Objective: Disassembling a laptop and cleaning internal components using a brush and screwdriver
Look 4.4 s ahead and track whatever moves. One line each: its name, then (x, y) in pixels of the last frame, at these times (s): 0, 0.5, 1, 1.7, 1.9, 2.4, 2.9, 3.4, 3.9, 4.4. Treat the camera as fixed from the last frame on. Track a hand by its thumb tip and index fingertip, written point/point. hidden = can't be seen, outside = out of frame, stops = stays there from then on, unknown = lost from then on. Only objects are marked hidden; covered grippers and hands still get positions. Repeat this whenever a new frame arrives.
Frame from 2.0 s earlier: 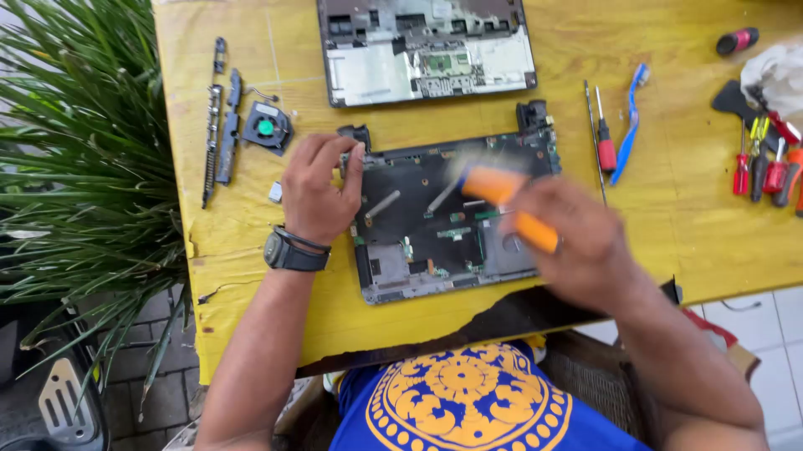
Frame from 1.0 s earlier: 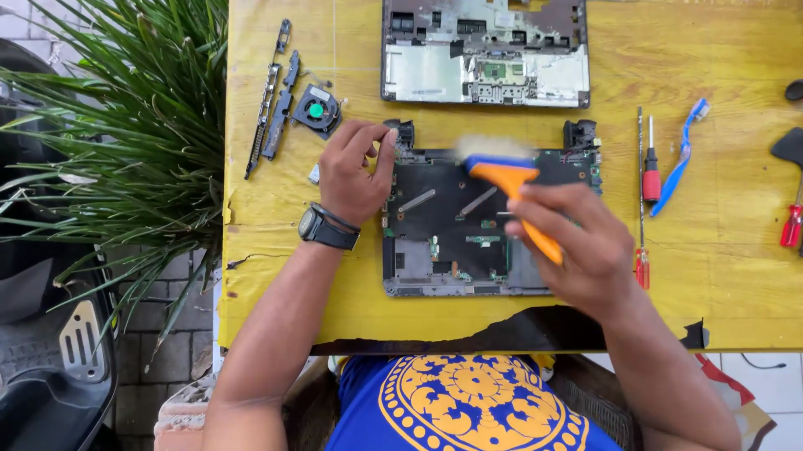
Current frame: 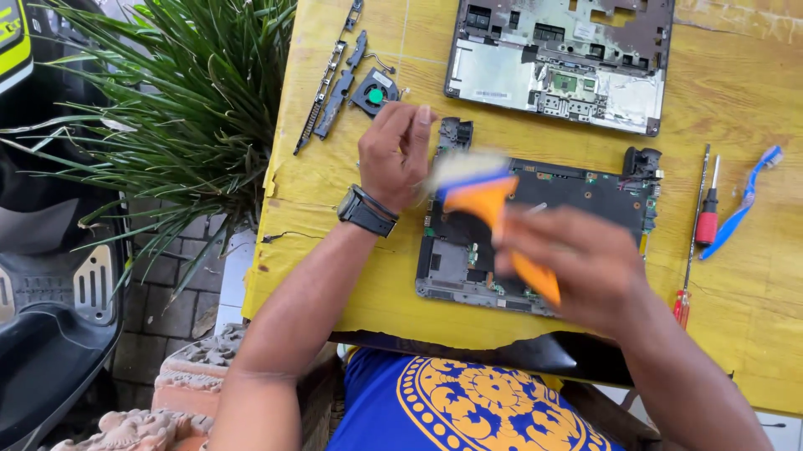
orange-handled paintbrush: (492, 219) (521, 123) (496, 101) (732, 149) (737, 176) (740, 169) (756, 169) (717, 291) (678, 345) (680, 339)
left hand: (425, 113)/(435, 119) (393, 106)/(413, 109) (392, 101)/(415, 107) (401, 105)/(418, 118) (407, 107)/(422, 126) (407, 113)/(420, 124) (405, 115)/(419, 127) (405, 111)/(417, 122) (416, 114)/(428, 125) (429, 117)/(437, 128)
right hand: (510, 264)/(501, 243) (531, 138)/(534, 126) (503, 81)/(507, 82) (760, 149)/(751, 163) (767, 155)/(757, 176) (775, 157)/(754, 172) (752, 192)/(759, 178) (719, 331)/(728, 301) (667, 399)/(675, 361) (676, 383)/(690, 357)

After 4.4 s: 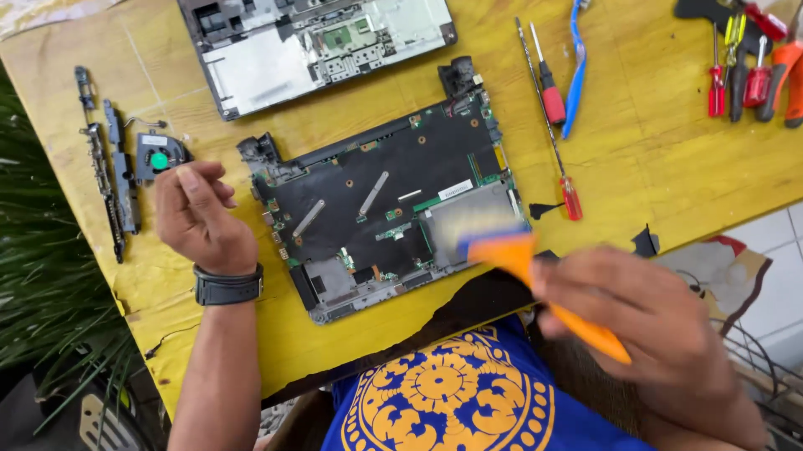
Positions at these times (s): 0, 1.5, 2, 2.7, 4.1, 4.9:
orange-handled paintbrush: (524, 269) (378, 323) (353, 276) (379, 274) (295, 260) (290, 292)
left hand: (183, 177)/(217, 173) (172, 185)/(210, 176) (179, 181)/(214, 174) (192, 175)/(230, 176) (168, 181)/(209, 175) (118, 191)/(170, 182)
right hand: (539, 316)/(536, 286) (421, 341)/(375, 343) (380, 301)/(360, 283) (374, 286)/(370, 262) (291, 280)/(285, 255) (296, 316)/(263, 297)

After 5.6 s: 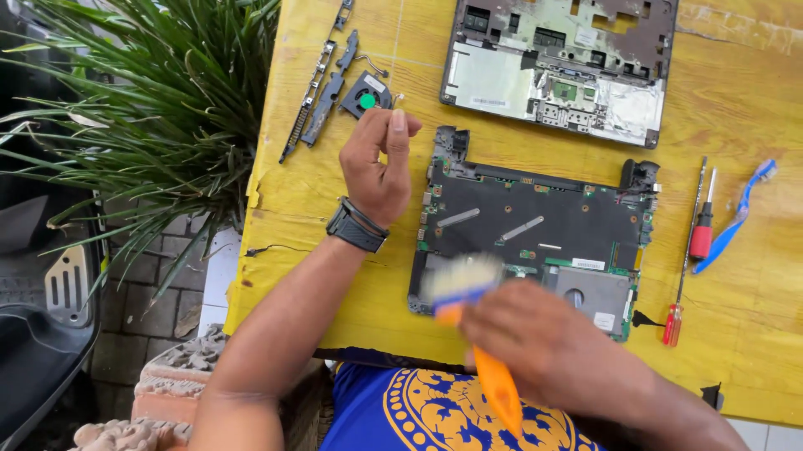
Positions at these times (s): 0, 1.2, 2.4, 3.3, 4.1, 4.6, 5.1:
orange-handled paintbrush: (477, 330) (654, 272) (662, 235) (722, 154) (737, 193) (729, 207) (736, 220)
right hand: (463, 362)/(459, 332) (647, 277)/(638, 273) (641, 245)/(649, 235) (715, 146)/(717, 146) (745, 183)/(733, 189) (750, 183)/(728, 211) (747, 202)/(746, 241)

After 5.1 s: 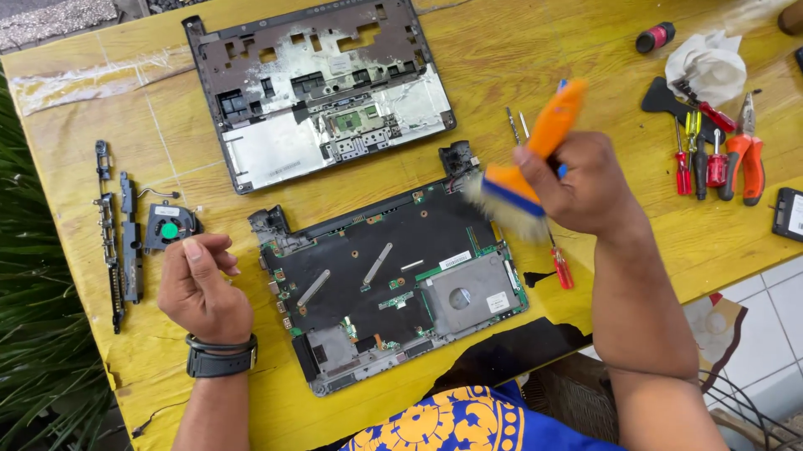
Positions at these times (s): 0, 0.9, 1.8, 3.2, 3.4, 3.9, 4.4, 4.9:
orange-handled paintbrush: (529, 169) (508, 220) (468, 286) (429, 306) (503, 223) (475, 251) (497, 230) (444, 284)
right hand: (526, 151)/(549, 181) (500, 220)/(524, 228) (475, 302)/(464, 287) (451, 336)/(430, 307) (541, 235)/(531, 226) (516, 261)/(495, 249) (522, 238)/(503, 231) (485, 283)/(455, 272)

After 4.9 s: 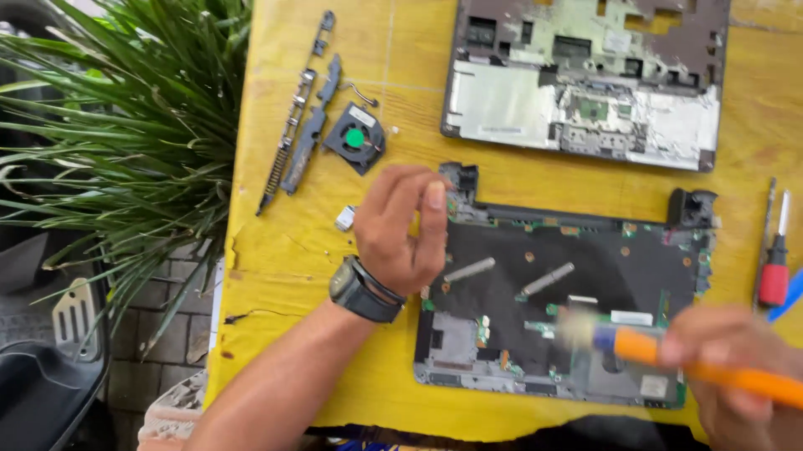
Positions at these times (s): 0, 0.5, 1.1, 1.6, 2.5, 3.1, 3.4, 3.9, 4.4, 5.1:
orange-handled paintbrush: (665, 353) (628, 329) (582, 374) (550, 363) (605, 411) (574, 370) (598, 343) (572, 416) (595, 431) outside
left hand: (435, 188)/(448, 187) (425, 181)/(440, 177) (432, 203)/(450, 194) (206, 182)/(270, 163) (212, 180)/(273, 166) (273, 194)/(323, 179) (298, 207)/(343, 188) (312, 217)/(359, 206) (323, 223)/(373, 212) (347, 213)/(388, 211)
right hand: (742, 385)/(696, 350) (629, 370)/(620, 340) (575, 413)/(566, 382) (561, 425)/(545, 369) (630, 439)/(607, 398) (585, 411)/(563, 363) (609, 383)/(592, 350) outside/(571, 400) (601, 442)/(578, 412) outside

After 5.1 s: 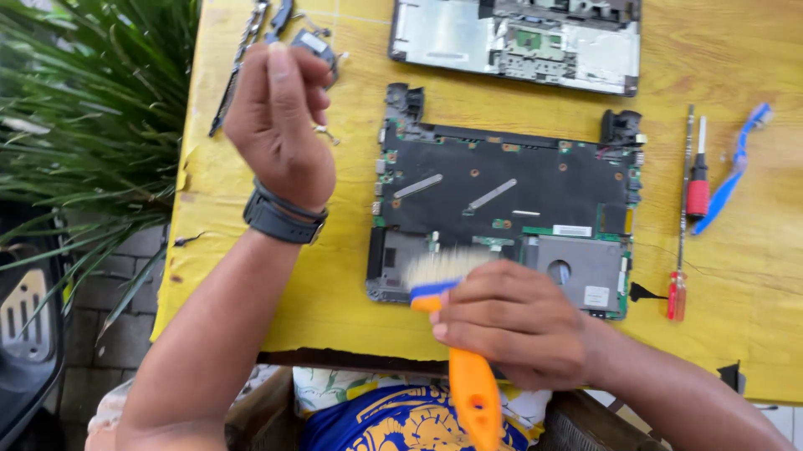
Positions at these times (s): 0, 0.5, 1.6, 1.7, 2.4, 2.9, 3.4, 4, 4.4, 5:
orange-handled paintbrush: (458, 326) (606, 183) (569, 200) (583, 150) (482, 83) (548, 38) (539, 48) (669, 62) (695, 64) (665, 79)
left hand: (276, 57)/(322, 80) (290, 60)/(332, 82) (329, 79)/(359, 104) (330, 79)/(363, 104) (369, 105)/(386, 109) (370, 102)/(386, 113) (357, 97)/(380, 105) (361, 105)/(383, 114) (367, 110)/(389, 118) (374, 109)/(390, 122)
right hand: (482, 345)/(440, 323) (615, 203)/(612, 182) (587, 214)/(567, 198) (589, 171)/(581, 156) (495, 82)/(475, 79) (546, 22)/(548, 32) (532, 35)/(545, 48) (660, 29)/(683, 41) (697, 8)/(715, 34) (668, 72)/(671, 75)

